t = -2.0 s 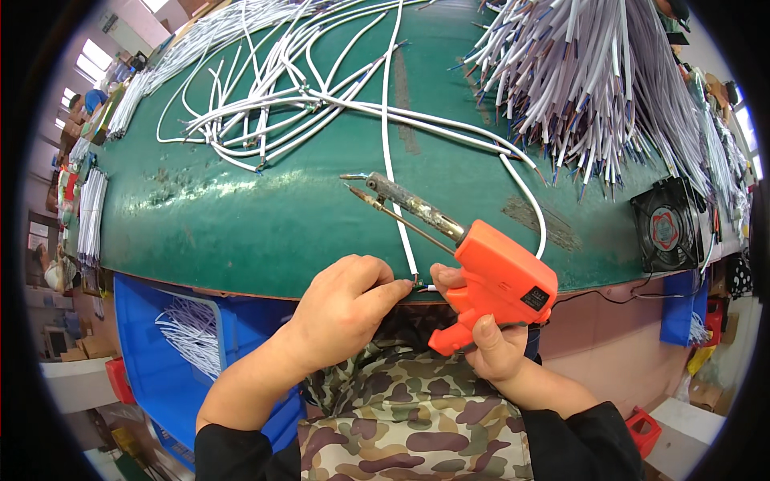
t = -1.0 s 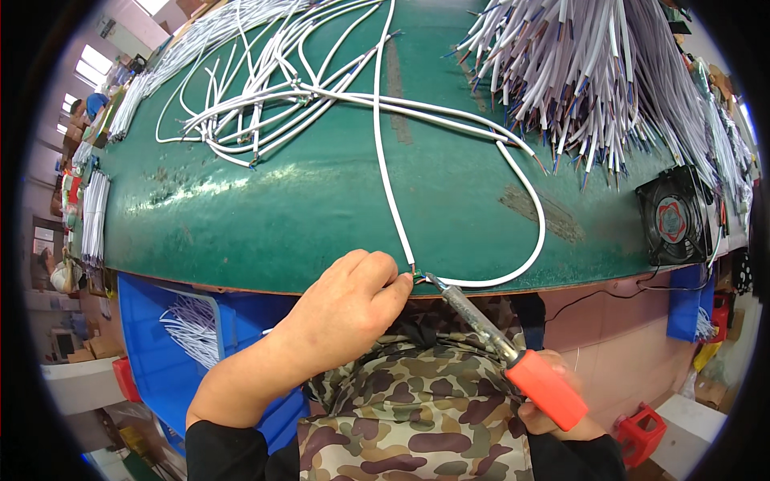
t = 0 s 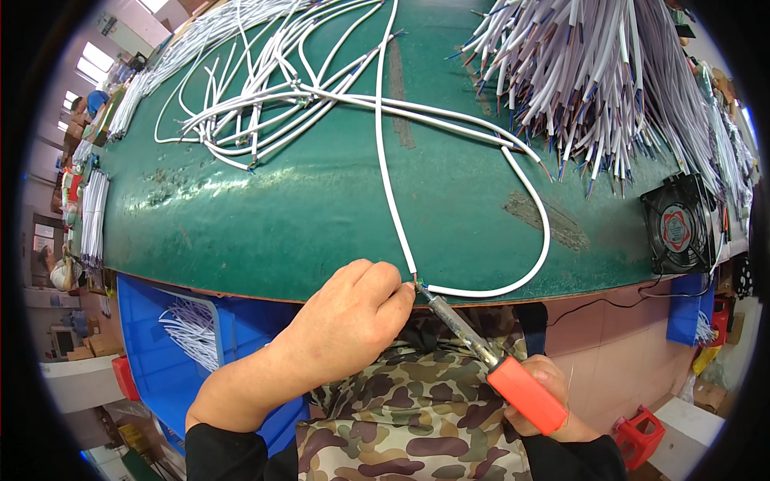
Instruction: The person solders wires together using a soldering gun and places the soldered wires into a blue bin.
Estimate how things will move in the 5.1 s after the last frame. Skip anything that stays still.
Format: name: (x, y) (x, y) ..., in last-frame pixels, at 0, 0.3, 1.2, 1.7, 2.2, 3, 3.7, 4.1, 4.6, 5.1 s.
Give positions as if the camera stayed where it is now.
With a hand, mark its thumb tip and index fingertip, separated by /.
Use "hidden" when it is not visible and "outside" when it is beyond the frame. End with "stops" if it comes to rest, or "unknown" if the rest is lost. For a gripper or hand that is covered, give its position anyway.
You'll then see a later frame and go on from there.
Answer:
orange soldering gun: (510, 378) (510, 378) (506, 379) (520, 380) (540, 374) (569, 363) hidden hidden (491, 184) (470, 191)
white branched cable: (410, 263) (411, 263) (410, 263) (410, 263) (409, 261) (389, 204) hidden (422, 284) (414, 288) (410, 285)
left hand: (395, 308)/(406, 293) (395, 305)/(406, 293) (390, 305)/(407, 293) (388, 302)/(405, 294) (389, 302)/(404, 292) (409, 308)/(422, 287) unknown
right hand: (498, 401)/(534, 374) (498, 401)/(533, 374) (497, 406)/(529, 374) (496, 418)/(539, 371) (526, 413)/(534, 378) (546, 413)/(548, 372) unknown

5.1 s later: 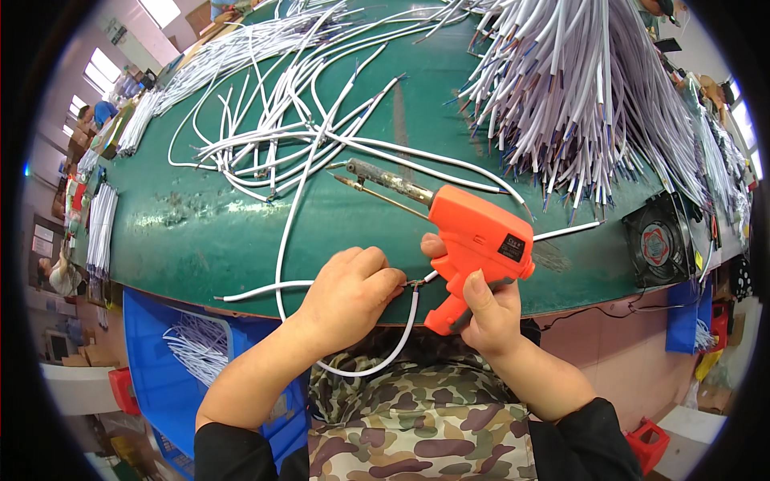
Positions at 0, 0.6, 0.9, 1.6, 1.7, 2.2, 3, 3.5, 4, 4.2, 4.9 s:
orange soldering gun: (463, 226) (467, 254) (467, 254) (572, 301) (567, 319) (556, 332) (547, 340) (547, 342) (545, 343) (543, 343) (557, 330)
white branched cable: (414, 305) (416, 310) (416, 310) (416, 315) (417, 313) (417, 315) (416, 318) stops
left hand: (393, 293)/(400, 279) (399, 304)/(408, 292) (393, 304)/(407, 293) (398, 313)/(409, 299) (398, 315)/(409, 298) (399, 314)/(409, 299) (395, 314)/(413, 300) (399, 315)/(412, 304) stops
right hand: (473, 277)/(450, 236) (476, 312)/(447, 262) (478, 311)/(449, 262) (563, 368)/(549, 310) (554, 381)/(546, 327) (547, 385)/(541, 345) (542, 379)/(534, 360) (542, 383)/(535, 369) (542, 383)/(533, 370) (540, 386)/(532, 370) (553, 375)/(538, 343)

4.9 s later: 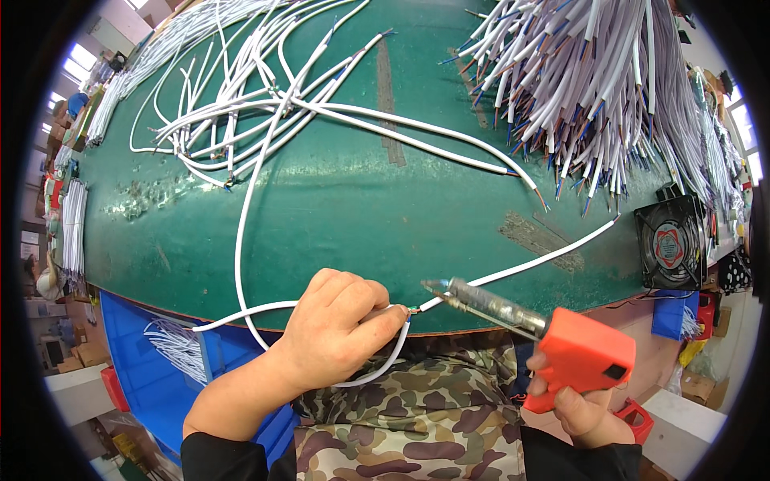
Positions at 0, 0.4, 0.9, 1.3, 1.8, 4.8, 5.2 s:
orange soldering gun: (568, 343) (500, 236) (504, 227) (447, 232) (447, 232) (552, 320) (543, 316)
white branched cable: (403, 333) (404, 313) (399, 312) (397, 301) stops
left hand: (387, 325)/(400, 314) (375, 303)/(393, 284) (396, 294)/(380, 283) (386, 286)/(385, 280) (369, 293)/(387, 281) stops
right hand: (560, 395)/(544, 354) (498, 302)/(481, 236) (498, 294)/(490, 224) (447, 307)/(428, 239) (447, 304)/(420, 262) (562, 383)/(547, 339) (560, 377)/(542, 340)

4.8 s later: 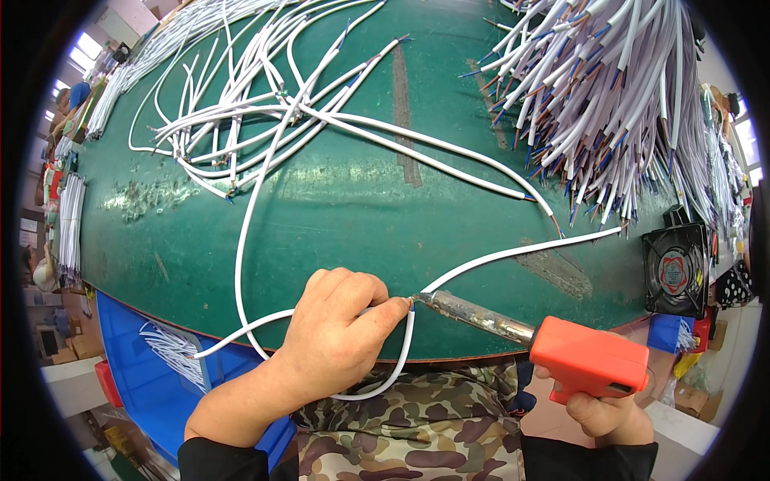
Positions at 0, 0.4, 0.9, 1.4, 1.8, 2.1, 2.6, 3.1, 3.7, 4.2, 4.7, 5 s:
orange soldering gun: (561, 349) (552, 345) (549, 345) (568, 346) (584, 342) (593, 344) (632, 347) (637, 365) (637, 370) (658, 346) (573, 312) (622, 309)
white branched cable: (410, 323) (410, 323) (410, 323) (410, 323) (410, 323) (409, 323) (408, 350) (390, 344) (388, 346) (422, 356) (429, 391) (451, 391)
left hand: (377, 317)/(399, 306) (377, 317)/(398, 307) (378, 318)/(399, 305) (379, 316)/(399, 306) (378, 316)/(398, 306) (386, 311)/(399, 302) (409, 355)/(404, 324) (414, 362)/(401, 345) (415, 359)/(400, 345) (430, 360)/(411, 362) (426, 410)/(431, 389) (383, 383)/(382, 393)
right hand: (567, 410)/(554, 366) (566, 406)/(549, 366) (554, 404)/(554, 351) (574, 416)/(560, 361) (578, 399)/(570, 363) (592, 398)/(577, 365) (625, 411)/(623, 337) (624, 426)/(628, 350) (631, 429)/(622, 351) (626, 445)/(590, 339) (535, 399)/(580, 301) (587, 399)/(597, 316)

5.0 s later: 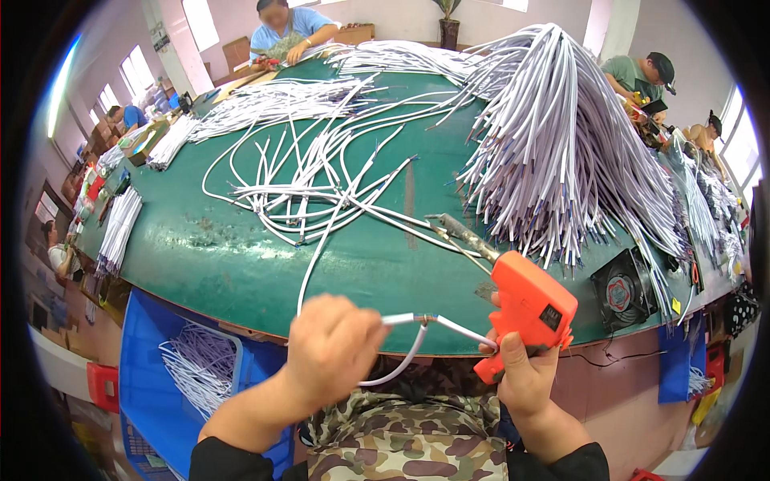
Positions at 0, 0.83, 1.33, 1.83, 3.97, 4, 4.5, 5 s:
orange soldering gun: (519, 286) (515, 339) (527, 358) (521, 364) (514, 323) (513, 322) (528, 307) (534, 321)
white branched cable: (421, 329) (437, 318) (436, 331) (434, 334) (96, 377) (105, 381) (203, 377) hidden
left hand: (386, 332)/(385, 324) (427, 348)/(451, 331) (414, 345)/(441, 351) (411, 345)/(439, 351) unknown
right hand: (507, 340)/(511, 299) (469, 392)/(494, 350) (473, 404)/(496, 366) (469, 407)/(489, 373) (483, 355)/(497, 321) (482, 353)/(495, 320) (500, 347)/(518, 307) (510, 366)/(522, 317)

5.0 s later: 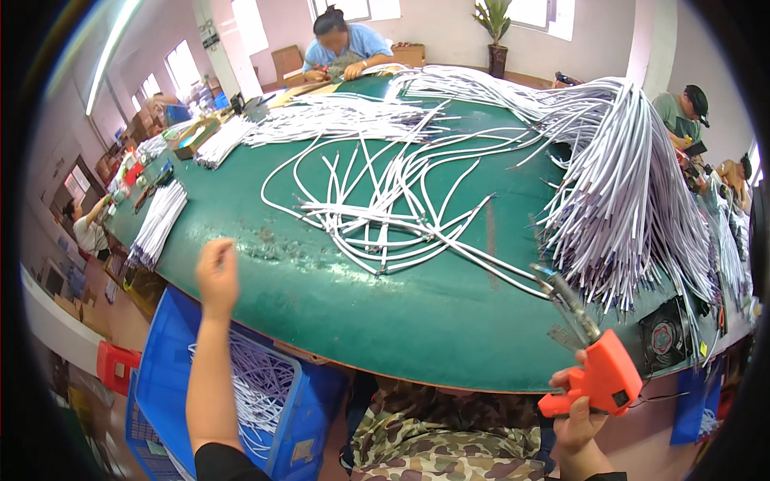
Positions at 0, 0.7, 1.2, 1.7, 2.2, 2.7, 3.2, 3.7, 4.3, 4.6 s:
orange soldering gun: (604, 362) (617, 358) (582, 349) (584, 355) (559, 355) (542, 344) (557, 325) (597, 370) (546, 439) (546, 436)
white branched cable: (458, 250) (433, 185) (477, 337) (491, 345) (488, 341) (477, 352) stops
left hand: (231, 257)/(231, 251) (413, 185)/(416, 178) (478, 364)/(483, 345) (484, 364)/(485, 356) (483, 358)/(484, 355) (461, 372)/(472, 365) (462, 379)/(477, 367) stops
right hand: (581, 401)/(593, 358) (604, 388)/(606, 360) (574, 391)/(567, 351) (576, 403)/(552, 366) (525, 395)/(521, 362) (517, 383)/(511, 355) (541, 363)/(528, 344) (579, 407)/(569, 374) (528, 453)/(530, 438) (525, 452)/(528, 439)

